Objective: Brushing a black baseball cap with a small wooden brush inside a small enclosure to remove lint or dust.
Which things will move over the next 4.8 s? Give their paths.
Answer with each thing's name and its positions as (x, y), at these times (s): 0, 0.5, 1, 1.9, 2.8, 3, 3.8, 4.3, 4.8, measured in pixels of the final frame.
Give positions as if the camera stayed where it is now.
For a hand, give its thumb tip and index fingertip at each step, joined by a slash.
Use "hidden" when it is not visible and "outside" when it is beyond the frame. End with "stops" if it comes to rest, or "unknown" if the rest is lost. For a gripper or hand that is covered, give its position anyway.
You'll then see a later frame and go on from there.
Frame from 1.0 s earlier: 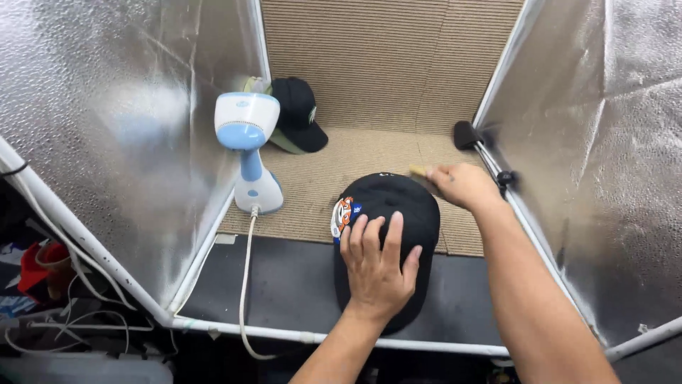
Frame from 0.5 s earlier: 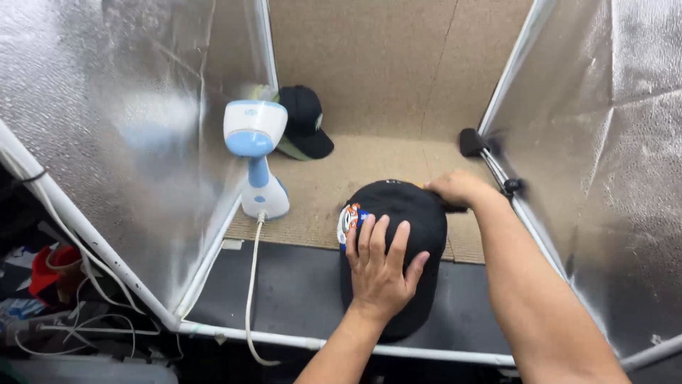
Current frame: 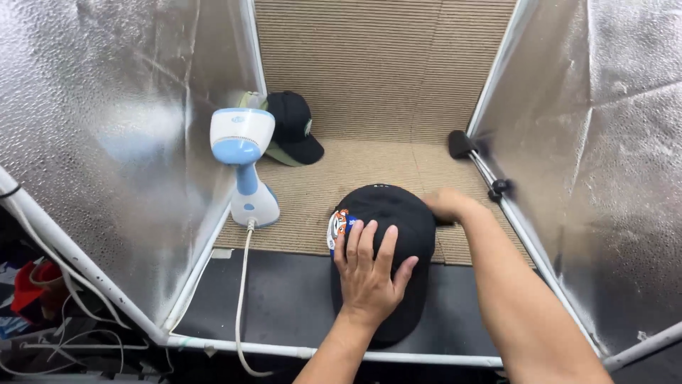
small wooden brush: (441, 217) (413, 186) (415, 187) (444, 228) (440, 235) (444, 208) (446, 214) (371, 268) (367, 301)
left hand: (415, 258)/(394, 229) (414, 257)/(392, 229) (414, 259)/(392, 230) (413, 264)/(391, 229) (412, 260)/(391, 226) (398, 228)/(389, 211) (375, 183)/(373, 185) (368, 189)/(372, 186) (368, 188)/(375, 183)
right hand: (408, 206)/(422, 218) (417, 184)/(412, 189) (417, 184)/(414, 190) (453, 231)/(460, 219) (420, 207)/(420, 222) (455, 201)/(453, 190) (452, 226)/(462, 204) (386, 298)/(392, 261) (380, 312)/(379, 287)

